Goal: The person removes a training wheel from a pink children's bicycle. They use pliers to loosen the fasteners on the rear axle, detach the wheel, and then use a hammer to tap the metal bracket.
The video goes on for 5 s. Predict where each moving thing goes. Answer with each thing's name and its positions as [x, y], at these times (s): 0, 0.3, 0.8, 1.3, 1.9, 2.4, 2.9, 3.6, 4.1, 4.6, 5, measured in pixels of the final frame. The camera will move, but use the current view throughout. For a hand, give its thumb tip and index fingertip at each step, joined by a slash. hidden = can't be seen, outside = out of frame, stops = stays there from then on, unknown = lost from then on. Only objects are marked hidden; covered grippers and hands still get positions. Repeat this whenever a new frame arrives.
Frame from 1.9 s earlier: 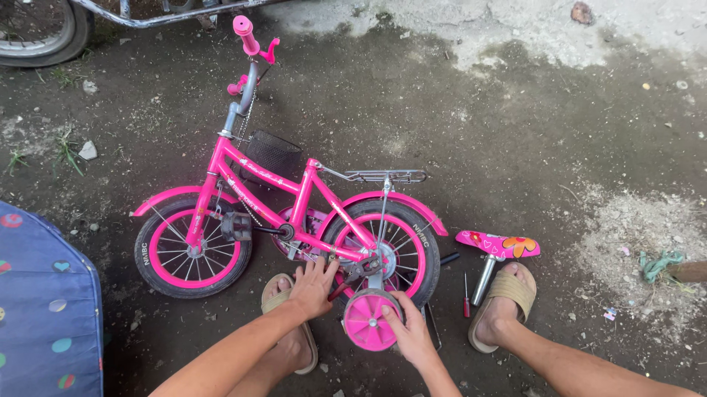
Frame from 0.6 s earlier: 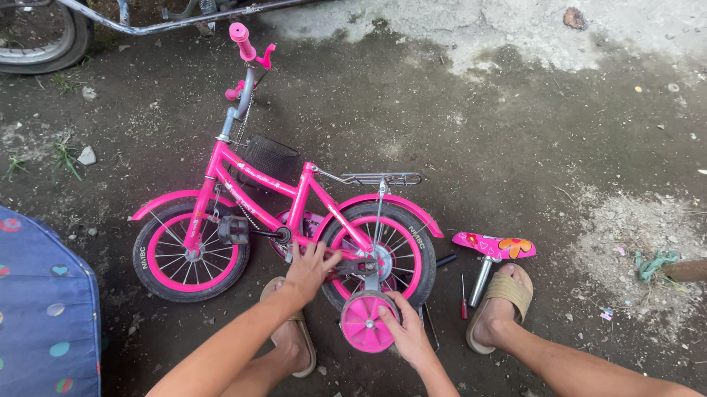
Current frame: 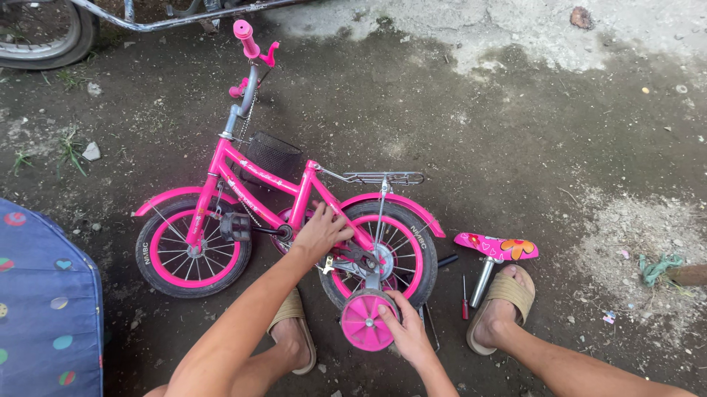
red-handled pliers: [347, 246] [339, 285] [346, 244] [337, 279] [347, 244] [337, 274] [341, 251] [338, 274] [338, 254] [346, 245] [338, 283]
left hand: [330, 237]/[345, 229] [326, 315]/[325, 272] [337, 234]/[354, 227] [327, 313]/[331, 266] [337, 236]/[355, 228] [325, 306]/[332, 262] [328, 251]/[346, 236] [328, 301]/[336, 260] [325, 254]/[341, 238] [340, 235]/[348, 226] [329, 308]/[335, 263]

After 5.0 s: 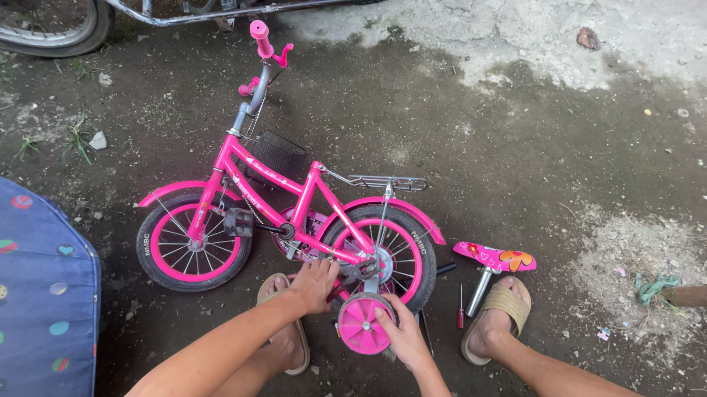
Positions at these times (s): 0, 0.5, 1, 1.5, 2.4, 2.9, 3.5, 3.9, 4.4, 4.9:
red-handled pliers: [337, 282] [351, 241] [343, 288] [354, 239] [337, 261] [346, 243] [337, 262] [353, 239] [342, 283] [354, 240]
left hand: [327, 307]/[334, 262] [341, 231]/[357, 225] [336, 316]/[331, 274] [347, 230]/[359, 223] [324, 275]/[337, 245] [341, 235]/[349, 226] [322, 276]/[334, 248] [350, 229]/[359, 223] [335, 310]/[333, 268] [346, 231]/[359, 221]

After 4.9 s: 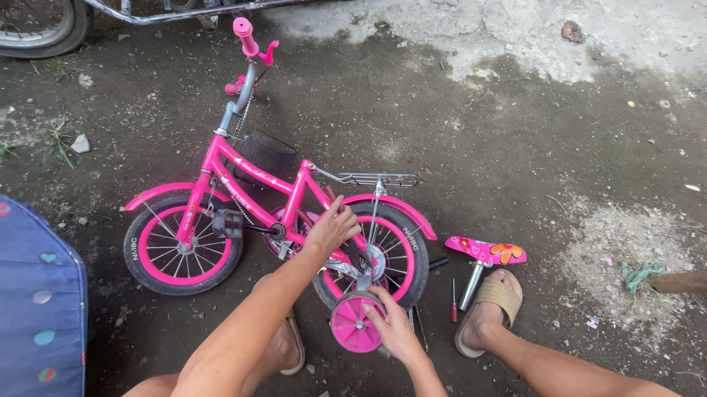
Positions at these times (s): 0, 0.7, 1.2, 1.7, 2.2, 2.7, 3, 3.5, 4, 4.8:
red-handled pliers: [347, 241] [333, 276] [344, 243] [338, 288] [343, 245] [335, 291] [330, 262] [335, 248] [332, 270] [337, 291]
left hand: [339, 233]/[352, 223] [325, 301]/[327, 261] [342, 233]/[351, 225] [340, 318]/[327, 277] [336, 238]/[350, 228] [334, 316]/[325, 282] [320, 271]/[331, 245] [328, 250]/[335, 234] [324, 284]/[329, 252] [334, 314]/[324, 281]

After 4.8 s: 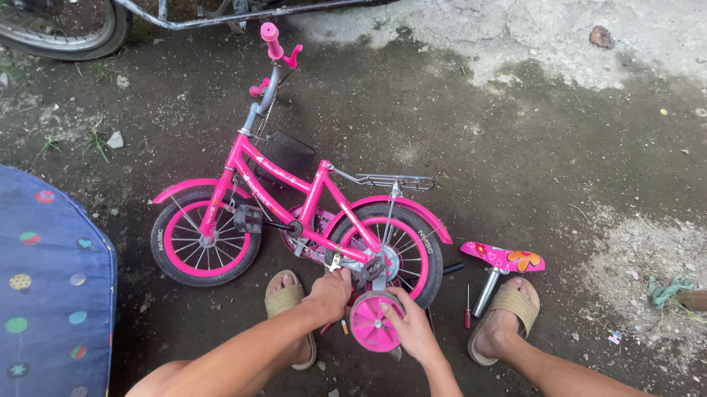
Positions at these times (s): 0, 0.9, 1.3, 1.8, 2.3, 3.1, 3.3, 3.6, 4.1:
pink training wheel with metal bracket: [378, 321] [374, 318] [377, 319] [377, 319] [377, 321] [375, 322] [371, 337] [375, 339] [388, 344]
red-handled pliers: [352, 289] [348, 262] [346, 275] [359, 240] [353, 289] [346, 267] [353, 304] [347, 290] [351, 302]
left hand: [349, 312]/[340, 278] [334, 285]/[341, 254] [344, 307]/[341, 271] [355, 235]/[367, 228] [347, 317]/[341, 281] [336, 280]/[343, 255] [346, 320]/[347, 287] [339, 317]/[343, 281] [342, 325]/[347, 290]
right hand: [381, 305]/[381, 294] [378, 305]/[384, 295] [377, 313]/[383, 298] [376, 311]/[381, 296] [374, 314]/[382, 297] [374, 315]/[379, 300] [366, 331]/[372, 314] [369, 331]/[376, 317] [383, 340]/[389, 328]

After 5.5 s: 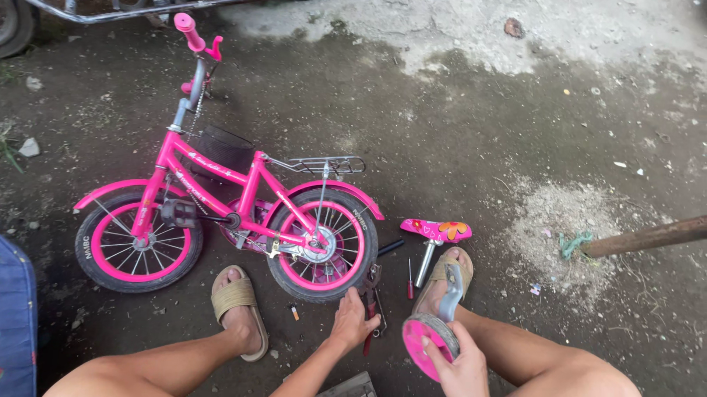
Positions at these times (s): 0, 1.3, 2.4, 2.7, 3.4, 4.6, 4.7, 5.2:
pink training wheel with metal bracket: [433, 341] [431, 346] [352, 302] [319, 294] [311, 280] [322, 325] [310, 325] [282, 310]
red-handled pliers: [369, 309] [317, 345] stops
black brush: [388, 248] [388, 248] [388, 248] [388, 248] [390, 243] [361, 273] [386, 271] [345, 293]
left hand: [378, 318]/[358, 296] [327, 356]/[315, 329] [363, 305]/[356, 265] [308, 286]/[321, 255] [281, 287]/[308, 256] [325, 293]/[331, 295] [320, 286]/[318, 301] [321, 292]/[318, 295]
right hand: [426, 341]/[435, 330] [425, 349]/[434, 335] [385, 336]/[399, 292] [408, 257]/[408, 253] [401, 259]/[400, 253] [382, 279]/[379, 253] [413, 267]/[402, 245] [393, 280]/[398, 271]

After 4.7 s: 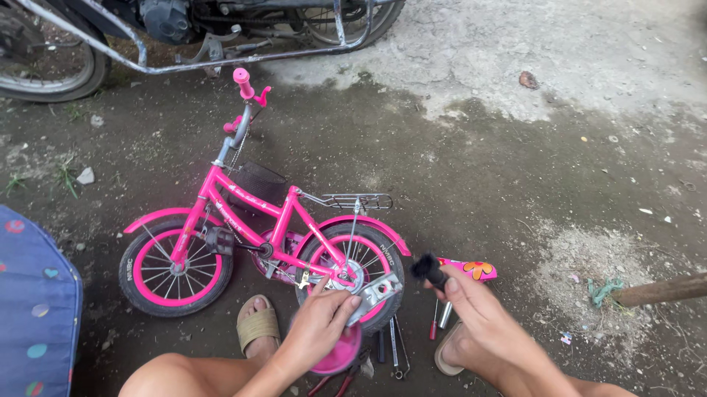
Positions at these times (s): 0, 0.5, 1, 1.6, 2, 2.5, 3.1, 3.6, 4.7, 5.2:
pink training wheel with metal bracket: [344, 336] [320, 319] [312, 317] [318, 319] [318, 317] [318, 321] [316, 325] [303, 312] [297, 319] [336, 329]
black brush: [434, 275] [399, 298] [412, 279] [402, 287] [405, 285] [405, 287] [429, 282] [411, 273] [396, 278] [389, 280]
left hand: [354, 301]/[351, 316] [357, 305]/[353, 309] [346, 303]/[337, 309] [348, 304]/[338, 309] [347, 302]/[338, 306] [348, 306]/[336, 309] [345, 309]/[335, 315] [337, 302]/[326, 302] [337, 298]/[328, 298] [330, 292]/[325, 306]
right hand: [441, 288]/[430, 269] [421, 301]/[424, 294] [430, 287]/[436, 278] [421, 293]/[428, 285] [424, 296]/[429, 288] [424, 292]/[431, 276] [452, 296]/[451, 275] [430, 292]/[438, 279] [403, 302]/[418, 289] [417, 315]/[408, 279]

